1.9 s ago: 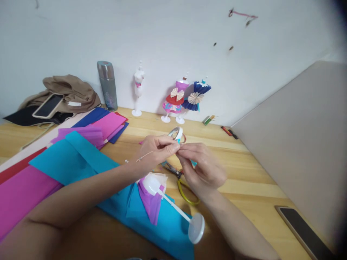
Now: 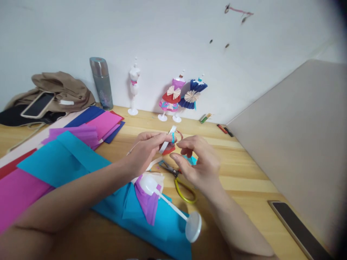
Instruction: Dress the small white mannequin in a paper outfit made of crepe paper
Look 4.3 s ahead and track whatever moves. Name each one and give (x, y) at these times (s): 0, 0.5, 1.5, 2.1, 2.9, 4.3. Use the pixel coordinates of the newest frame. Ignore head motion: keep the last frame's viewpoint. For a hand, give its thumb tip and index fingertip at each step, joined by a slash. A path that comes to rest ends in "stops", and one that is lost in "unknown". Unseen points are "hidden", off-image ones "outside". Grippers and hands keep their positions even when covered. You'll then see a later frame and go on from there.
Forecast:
white tape roll: (168, 139) (170, 138) (165, 140) (164, 145) (160, 140) (191, 139)
left hand: (178, 134)/(176, 145) (178, 144)/(175, 152) (172, 135)/(171, 140) (175, 141)/(172, 144) (169, 133)/(167, 137) (174, 149)/(176, 146)
right hand: (172, 152)/(175, 151) (172, 150)/(172, 160) (175, 147)/(174, 152) (165, 146)/(168, 147) unknown

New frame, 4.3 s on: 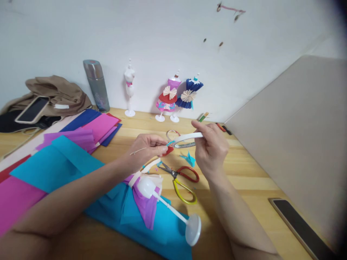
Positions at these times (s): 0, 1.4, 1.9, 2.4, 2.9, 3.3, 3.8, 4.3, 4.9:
white tape roll: (187, 139) (184, 141) (173, 132) (161, 121) (169, 131) (179, 146) (183, 150) (178, 148) (164, 122)
scissors with red and yellow handles: (180, 178) (180, 178) (180, 178) (178, 180) (215, 185) (207, 189) (209, 186) (217, 187) (197, 189)
left hand: (170, 150)/(172, 148) (178, 151)/(174, 159) (166, 140)/(163, 148) (155, 131)/(155, 139) (160, 140)/(158, 150) (171, 156)/(167, 165) (174, 159)/(169, 170) (168, 154)/(163, 165) (152, 132)/(151, 140)
right hand: (198, 131)/(187, 123) (184, 134)/(182, 127) (198, 132)/(202, 107) (190, 188)/(180, 178) (220, 190)/(194, 176) (227, 191)/(186, 192) (222, 183)/(190, 183) (225, 183)/(202, 182) (201, 186)/(191, 175)

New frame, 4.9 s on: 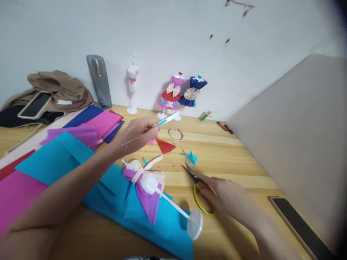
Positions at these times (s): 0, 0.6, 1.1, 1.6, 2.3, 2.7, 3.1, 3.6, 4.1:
white tape roll: (169, 119) (148, 136) (142, 130) (139, 127) (136, 130) stops
scissors with red and yellow handles: (200, 186) (195, 196) stops
small teal strip of tape: hidden hidden (137, 116) (136, 112) (170, 145) (171, 153) (149, 171) stops
cream crepe paper sash strip: (149, 165) (149, 165) (149, 165) (149, 165) (149, 165) (149, 165) (149, 165) (145, 170) (142, 174)
left hand: (156, 130)/(155, 137) (141, 128)/(137, 135) (135, 121)/(134, 125) (132, 118)/(131, 125) (163, 151)/(158, 159) (165, 153)/(151, 164) (138, 165)/(134, 168) (135, 166)/(138, 168) (138, 169)/(142, 169)
right hand: (203, 184)/(193, 172) (167, 134)/(159, 124) (152, 137)/(147, 136) (149, 126)/(142, 123) (167, 151)/(168, 143) (170, 152)/(173, 156) (150, 171)/(156, 168) (150, 175)/(151, 174) (150, 175)/(148, 178)

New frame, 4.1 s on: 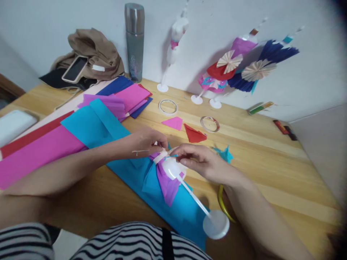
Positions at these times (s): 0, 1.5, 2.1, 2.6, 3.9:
small teal strip of tape: (172, 155) (171, 145) (171, 146) (172, 147) (172, 144)
right hand: (176, 160)/(172, 161) (167, 152)/(171, 149) (165, 153)/(171, 150) (164, 153)/(172, 151) (165, 152)/(171, 145)

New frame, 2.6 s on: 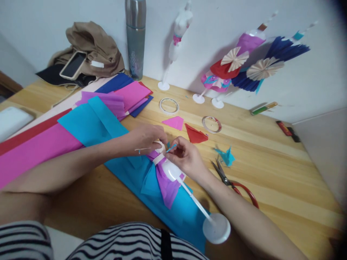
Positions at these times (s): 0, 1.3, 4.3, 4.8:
small teal strip of tape: (172, 147) (172, 144) (174, 142) (166, 154)
cream crepe paper sash strip: (161, 150) (161, 152) hidden (162, 159)
right hand: (164, 154)/(172, 151) (165, 153)/(171, 146) (168, 150)/(175, 145) (164, 158)/(168, 163)

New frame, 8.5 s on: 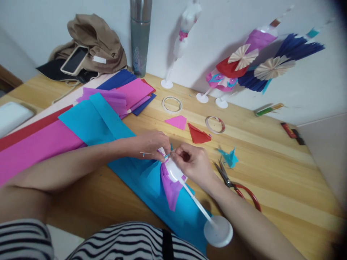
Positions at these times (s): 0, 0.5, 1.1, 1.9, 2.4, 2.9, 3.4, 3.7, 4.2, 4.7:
cream crepe paper sash strip: (162, 152) (162, 152) (162, 152) (164, 152) (174, 151) (178, 150) (181, 146) stops
right hand: (173, 153)/(177, 160) (168, 153)/(174, 159) (169, 155)/(173, 158) (170, 154)/(172, 157) (180, 148)/(172, 148) (188, 147)/(184, 147) (186, 142)/(190, 146) (187, 140)/(192, 143) (187, 138)/(192, 142) (188, 137)/(193, 141)

